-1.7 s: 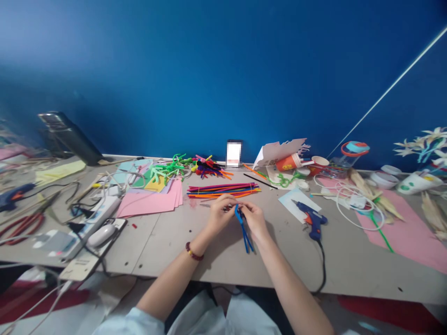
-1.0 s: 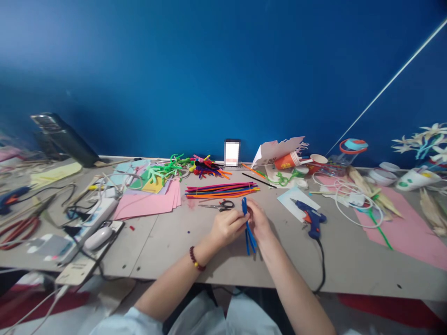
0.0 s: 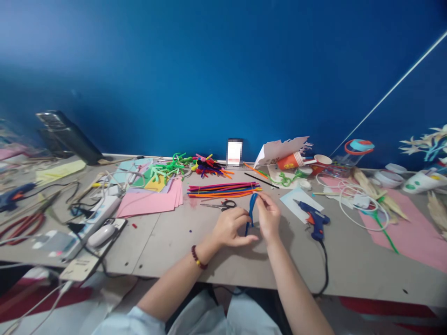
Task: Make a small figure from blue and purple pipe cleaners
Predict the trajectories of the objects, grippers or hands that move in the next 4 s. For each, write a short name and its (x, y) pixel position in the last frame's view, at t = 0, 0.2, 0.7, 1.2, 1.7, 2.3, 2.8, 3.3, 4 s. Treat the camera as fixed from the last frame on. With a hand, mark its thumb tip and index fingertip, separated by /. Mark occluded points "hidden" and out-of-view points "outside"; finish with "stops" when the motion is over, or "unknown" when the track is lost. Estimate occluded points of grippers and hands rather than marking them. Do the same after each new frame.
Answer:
folded blue pipe cleaner bunch: (251, 212) (241, 216) (236, 216) (232, 226) (232, 227) (235, 225) (238, 219) (236, 223) (238, 217)
left hand: (256, 238)/(253, 223) (245, 215)/(242, 201) (244, 211)/(243, 212) (244, 223)/(247, 227) (242, 224)/(235, 232) (248, 225)/(250, 228) (244, 207)/(244, 220) (243, 209)/(239, 223) (244, 205)/(246, 210)
right hand: (258, 197)/(255, 193) (252, 202)/(247, 197) (240, 209)/(235, 205) (238, 207)/(233, 204) (237, 208)/(235, 203) (244, 201)/(241, 204) (250, 198)/(247, 199) (249, 201)/(245, 203) (247, 198)/(246, 198)

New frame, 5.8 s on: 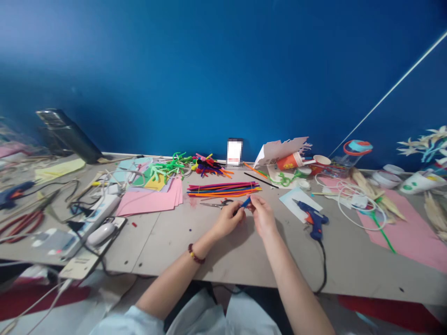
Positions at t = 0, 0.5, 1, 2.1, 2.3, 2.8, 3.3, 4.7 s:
right hand: (251, 196)/(249, 197) (252, 196)/(251, 195) (245, 199)/(246, 196) (254, 195)/(251, 194) (256, 193)/(251, 192) (255, 194)/(255, 197) (255, 195)/(258, 200) (254, 195)/(250, 193)

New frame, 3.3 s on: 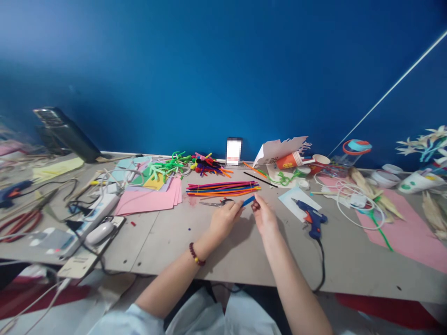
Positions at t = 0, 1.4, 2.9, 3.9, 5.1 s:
folded blue pipe cleaner bunch: (244, 203) (240, 207) (242, 207) (236, 217) (240, 205)
left hand: (241, 209)/(243, 204) (241, 204)/(245, 209) (243, 210)/(242, 217) (243, 207)/(248, 214) (238, 207)/(239, 211)
right hand: (254, 194)/(257, 199) (253, 194)/(249, 192) (256, 193)/(253, 193) (249, 196)/(246, 199) (242, 191)/(240, 190)

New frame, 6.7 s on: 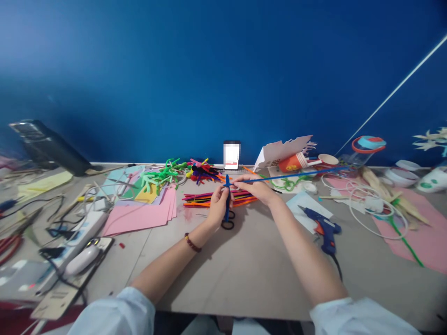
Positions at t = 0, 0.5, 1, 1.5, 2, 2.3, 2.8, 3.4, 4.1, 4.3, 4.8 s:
folded blue pipe cleaner bunch: (228, 197) (228, 196) (225, 197) (224, 198) (225, 197) (226, 198) (228, 199) (227, 188) stops
long blue pipe cleaner: (286, 176) (292, 190) (290, 188) (290, 181) (288, 185) (286, 184) (290, 183) (295, 195) (286, 191) (288, 190) (287, 195)
left hand: (231, 187)/(232, 187) (229, 187)/(230, 187) (224, 183)/(228, 189) (224, 184)/(227, 188) (226, 185)/(228, 189) (228, 186)/(230, 190) (231, 186)/(235, 191) (232, 189)/(230, 187) (227, 186)/(224, 184) (227, 186)/(224, 181) (228, 184)/(227, 183)
right hand: (236, 184)/(233, 182) (232, 183)/(231, 183) (232, 185)/(230, 185) (230, 190)/(232, 188) (232, 187)/(233, 182) (234, 190)/(227, 183) (236, 191)/(229, 186) (233, 185)/(230, 184) (228, 184)/(227, 182) stops

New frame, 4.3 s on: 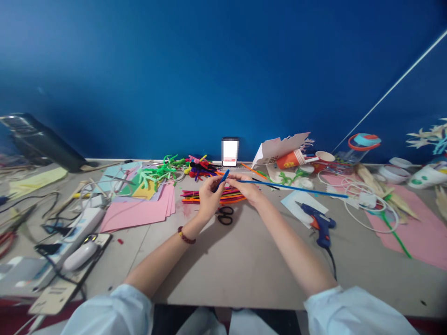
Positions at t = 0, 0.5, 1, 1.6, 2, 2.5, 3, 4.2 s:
folded blue pipe cleaner bunch: (221, 183) (222, 184) (220, 192) (222, 193) (224, 194) stops
long blue pipe cleaner: (285, 186) (284, 191) (285, 189) (273, 208) (277, 203) (288, 192) (289, 195) (290, 181)
left hand: (225, 182)/(222, 178) (226, 180)/(225, 179) (227, 181)/(227, 181) (227, 181)/(226, 184) (227, 181)/(227, 183) stops

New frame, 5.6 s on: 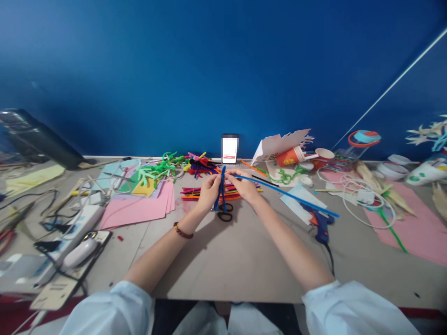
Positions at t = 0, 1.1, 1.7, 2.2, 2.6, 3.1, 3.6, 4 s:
folded blue pipe cleaner bunch: (221, 189) (219, 193) (217, 190) (222, 188) (223, 190) (220, 192) (217, 193) (233, 189)
long blue pipe cleaner: (279, 191) (269, 202) (277, 201) (289, 185) (286, 188) (282, 178) (281, 179) (269, 160)

